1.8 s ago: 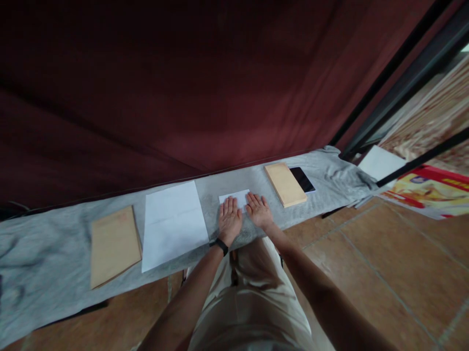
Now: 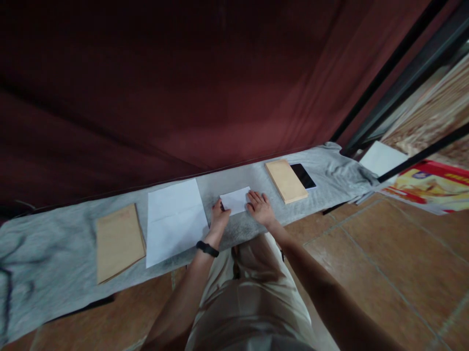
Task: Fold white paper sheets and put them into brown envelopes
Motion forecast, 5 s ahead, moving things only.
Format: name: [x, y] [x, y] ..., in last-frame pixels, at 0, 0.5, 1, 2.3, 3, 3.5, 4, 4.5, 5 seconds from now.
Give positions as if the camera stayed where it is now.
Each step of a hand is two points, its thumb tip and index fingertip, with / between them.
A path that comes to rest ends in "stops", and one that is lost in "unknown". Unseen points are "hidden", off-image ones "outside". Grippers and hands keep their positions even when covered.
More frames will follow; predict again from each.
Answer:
right hand: [248, 205]/[247, 195] [255, 199]/[252, 198] [254, 196]/[252, 189] [245, 211]/[242, 199] [246, 207]/[243, 197] [243, 208]/[240, 198] [250, 208]/[246, 197] [249, 208]/[246, 196] [243, 207]/[241, 198]

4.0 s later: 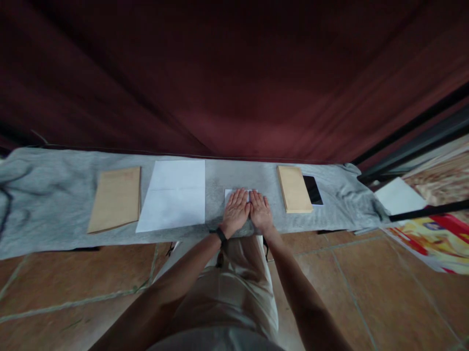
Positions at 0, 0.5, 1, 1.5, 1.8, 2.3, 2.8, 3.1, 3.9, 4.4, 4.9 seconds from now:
left hand: [247, 205]/[246, 193] [241, 208]/[238, 194] [236, 209]/[235, 196] [236, 209]/[235, 196] [236, 209]/[232, 196] [241, 208]/[239, 195] [245, 206]/[244, 193] [242, 209]/[241, 195] [240, 212]/[240, 200] stops

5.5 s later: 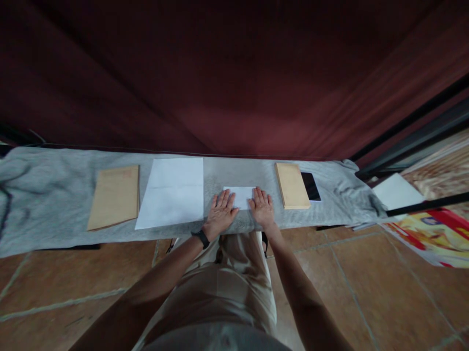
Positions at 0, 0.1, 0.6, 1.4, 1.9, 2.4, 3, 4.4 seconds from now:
folded white paper: [241, 198] [241, 198] [241, 199] [233, 188] [237, 191] [240, 196] stops
left hand: [236, 210]/[234, 195] [234, 210]/[232, 195] [234, 194]/[235, 188] [235, 201]/[235, 198] [222, 196]/[218, 193] [228, 205]/[228, 210] [239, 208]/[239, 196] [231, 233]/[233, 210]
right hand: [250, 201]/[254, 190] [251, 201]/[255, 190] [256, 201]/[256, 192] [250, 197]/[252, 191] [255, 195]/[254, 187] [257, 193]/[256, 183] [238, 209]/[238, 197] [235, 200]/[235, 190]

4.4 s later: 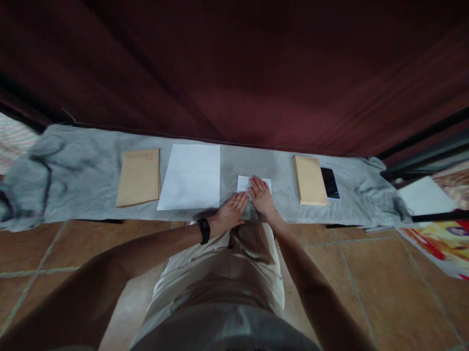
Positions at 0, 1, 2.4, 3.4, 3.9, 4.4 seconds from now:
left hand: [244, 222]/[247, 200] [254, 194]/[254, 181] [254, 194]/[253, 181] [253, 195]/[253, 181] [250, 195]/[247, 180] [245, 193]/[241, 179]
right hand: [250, 190]/[250, 180] [261, 193]/[263, 182] [263, 194]/[265, 183] [263, 191]/[265, 181] [260, 192]/[264, 182] [269, 193]/[273, 185]

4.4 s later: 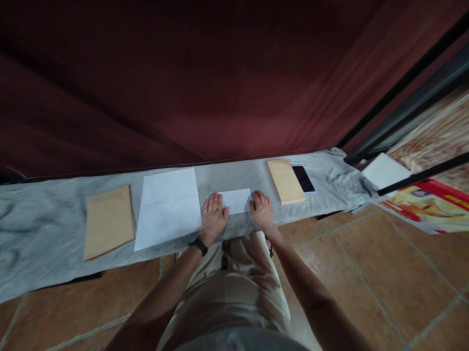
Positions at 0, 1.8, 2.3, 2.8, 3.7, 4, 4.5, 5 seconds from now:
left hand: [227, 209]/[221, 196] [223, 209]/[224, 198] [228, 214]/[232, 202] [227, 216]/[232, 202] [240, 209]/[241, 198] [237, 211]/[234, 197] [232, 211]/[228, 198] [232, 212]/[229, 198]
right hand: [251, 203]/[253, 194] [252, 203]/[255, 194] [251, 203]/[251, 191] [243, 204]/[241, 195] [244, 207]/[245, 195] [243, 207]/[246, 195] [250, 206]/[253, 195] [238, 206]/[238, 195]

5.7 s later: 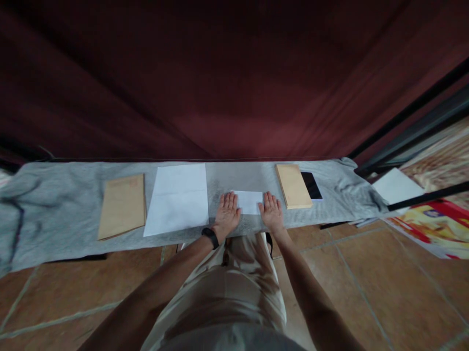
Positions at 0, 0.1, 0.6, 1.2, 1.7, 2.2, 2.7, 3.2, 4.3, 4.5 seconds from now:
brown envelope: [122, 206] [122, 206] [122, 206] [122, 206] [122, 206] [121, 205] [103, 205] hidden [211, 208] [219, 208]
left hand: [239, 210]/[236, 197] [239, 210]/[236, 197] [238, 210]/[234, 197] [236, 211]/[235, 199] [215, 213]/[217, 201] [131, 214]/[103, 214] [98, 216]/[83, 218] unknown
right hand: [261, 205]/[265, 195] [262, 205]/[267, 195] [260, 205]/[262, 203] [259, 205]/[258, 208] [261, 205]/[262, 204] [260, 206]/[263, 204] [260, 206]/[262, 204] [261, 204]/[264, 199] [231, 217]/[230, 217] [239, 215]/[237, 214]

